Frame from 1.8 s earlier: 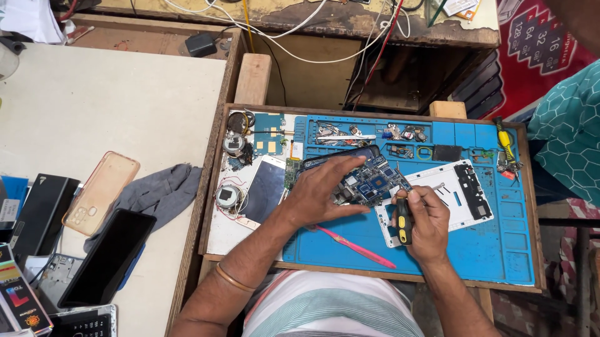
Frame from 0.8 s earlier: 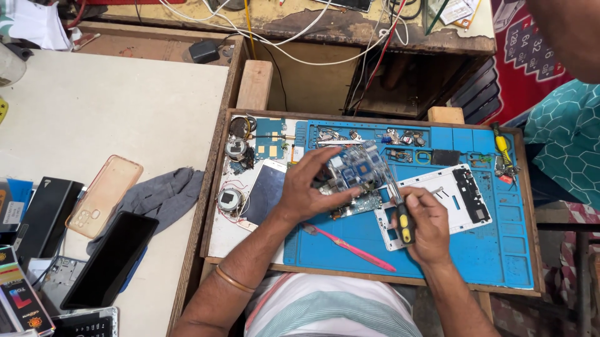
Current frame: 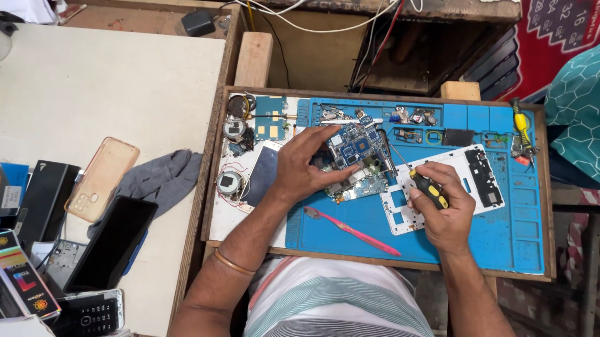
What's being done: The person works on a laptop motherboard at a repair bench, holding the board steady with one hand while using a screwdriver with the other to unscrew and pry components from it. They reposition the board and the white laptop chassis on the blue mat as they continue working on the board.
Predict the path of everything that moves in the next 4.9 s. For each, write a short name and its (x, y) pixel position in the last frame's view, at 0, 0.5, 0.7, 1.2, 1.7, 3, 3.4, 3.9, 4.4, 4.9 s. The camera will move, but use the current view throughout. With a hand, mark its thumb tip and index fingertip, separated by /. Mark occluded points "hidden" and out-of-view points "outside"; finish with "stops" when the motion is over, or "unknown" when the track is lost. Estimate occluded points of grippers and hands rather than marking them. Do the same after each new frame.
blue circuit board: (359, 147) (367, 161) (368, 158) (372, 168) (367, 159) (372, 166) (372, 164) (370, 169) stops
black and yellow screwdriver: (421, 182) (423, 175) (427, 186) (392, 199) (431, 186) (390, 195) (391, 197) stops
left hand: (355, 170)/(339, 126) (358, 186)/(349, 141) (358, 183)/(348, 139) (361, 192)/(356, 147) (358, 184)/(348, 137) (362, 190)/(355, 140) stops
right hand: (414, 193)/(419, 173) (418, 184)/(425, 168) (430, 187)/(432, 174) (383, 202)/(393, 188) (428, 193)/(434, 175) (399, 191)/(385, 195) (398, 191)/(384, 195) (397, 192)/(383, 200) stops

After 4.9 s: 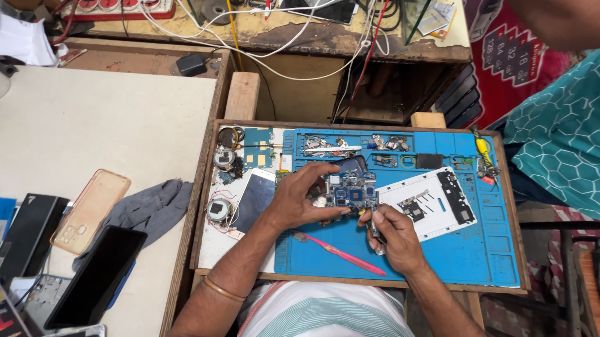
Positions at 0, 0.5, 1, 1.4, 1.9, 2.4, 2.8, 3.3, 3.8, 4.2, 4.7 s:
blue circuit board: (353, 193) (354, 190) (353, 192) (352, 193) (345, 178) (350, 188) (351, 189) (344, 175) (357, 194) stops
black and yellow screwdriver: (369, 220) (371, 220) (370, 221) (370, 220) (391, 214) (369, 220) (368, 218) (401, 204) (376, 226) (380, 225) (382, 222)
left hand: (345, 214)/(336, 169) (345, 214)/(333, 170) (345, 218)/(334, 171) (346, 219)/(336, 173) (341, 199)/(330, 156) (345, 209)/(339, 165) (344, 210)/(339, 166) (339, 199)/(327, 154) (336, 202)/(338, 165) (329, 188)/(337, 171) (328, 187)/(336, 172)
right hand: (377, 214)/(363, 223) (381, 212)/(365, 220) (379, 212)/(365, 222) (379, 213)/(364, 221) (375, 228)/(386, 194) (364, 230)/(368, 207) (363, 229)/(366, 205) (389, 216)/(389, 200) (382, 215)/(374, 219) (387, 211)/(379, 217) (388, 209)/(378, 215)

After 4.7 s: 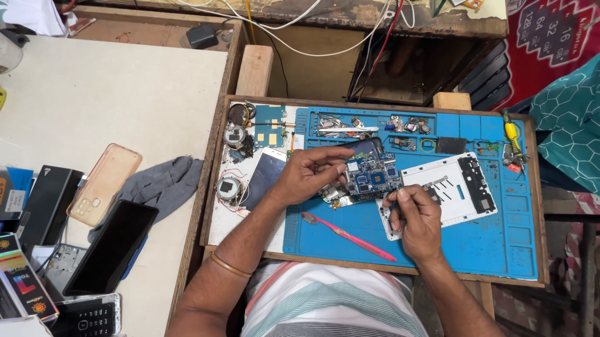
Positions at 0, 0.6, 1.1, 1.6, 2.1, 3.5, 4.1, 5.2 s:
blue circuit board: (374, 175) (373, 175) (372, 174) (363, 178) (362, 179) (365, 176) stops
black and yellow screwdriver: (395, 207) (394, 207) (394, 206) (390, 210) (388, 212) (380, 212) stops
left hand: (340, 169)/(350, 153) (339, 168)/(347, 157) (339, 167)/(346, 155) (335, 163)/(338, 151) (337, 161)/(341, 152) (354, 205)/(354, 152) stops
right hand: (403, 193)/(391, 199) (402, 194)/(390, 200) (400, 194)/(389, 199) (380, 206)/(373, 215) (375, 208)/(366, 214) (387, 200)/(375, 211) stops

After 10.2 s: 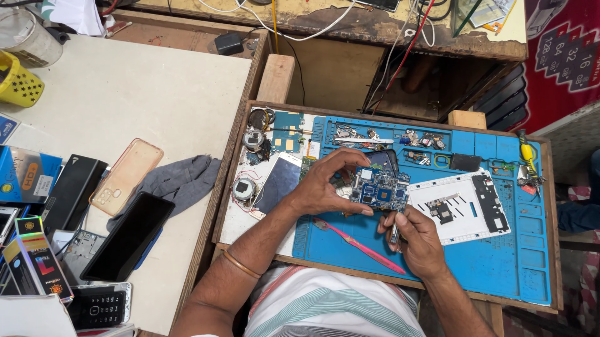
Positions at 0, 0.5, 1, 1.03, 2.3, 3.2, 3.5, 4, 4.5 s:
black and yellow screwdriver: (390, 230) (389, 231) (388, 233) (388, 233) (421, 207) (428, 236) (405, 232) (394, 233) (399, 230)
right hand: (401, 216)/(387, 226) (401, 217)/(388, 226) (399, 218)/(387, 228) (399, 218)/(387, 228) (415, 216)/(414, 206) (412, 241)/(420, 220) (395, 237)/(400, 217) (384, 238)/(388, 216) (389, 236)/(394, 216)

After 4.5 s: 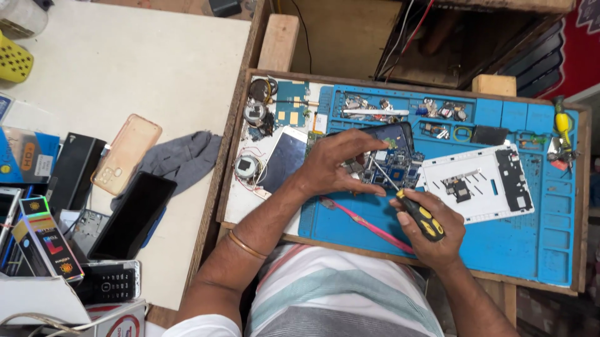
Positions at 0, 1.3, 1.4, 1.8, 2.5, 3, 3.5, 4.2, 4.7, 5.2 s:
blue circuit board: (394, 170) (386, 156) (386, 157) (387, 156) (393, 153) stops
black and yellow screwdriver: (412, 207) (469, 188) (465, 185) (421, 199) (436, 193) (437, 191) (434, 194) (423, 197) (428, 194) (427, 194)
left hand: (380, 196)/(386, 145) (374, 184)/(371, 130) (374, 183)/(370, 130) (375, 183)/(375, 126) (360, 143)/(371, 131) (361, 145)/(372, 132) (360, 144)/(370, 131) (360, 141)/(367, 129) (376, 190)/(382, 124) (378, 186)/(381, 130)
right hand: (402, 213)/(408, 192) (457, 190)/(463, 175) (453, 190)/(459, 173) (411, 198)/(407, 192) (425, 191)/(421, 185) (426, 191)/(422, 184) (422, 193)/(419, 187) (411, 198)/(407, 191) (421, 195)/(414, 190) (419, 196)/(412, 191)

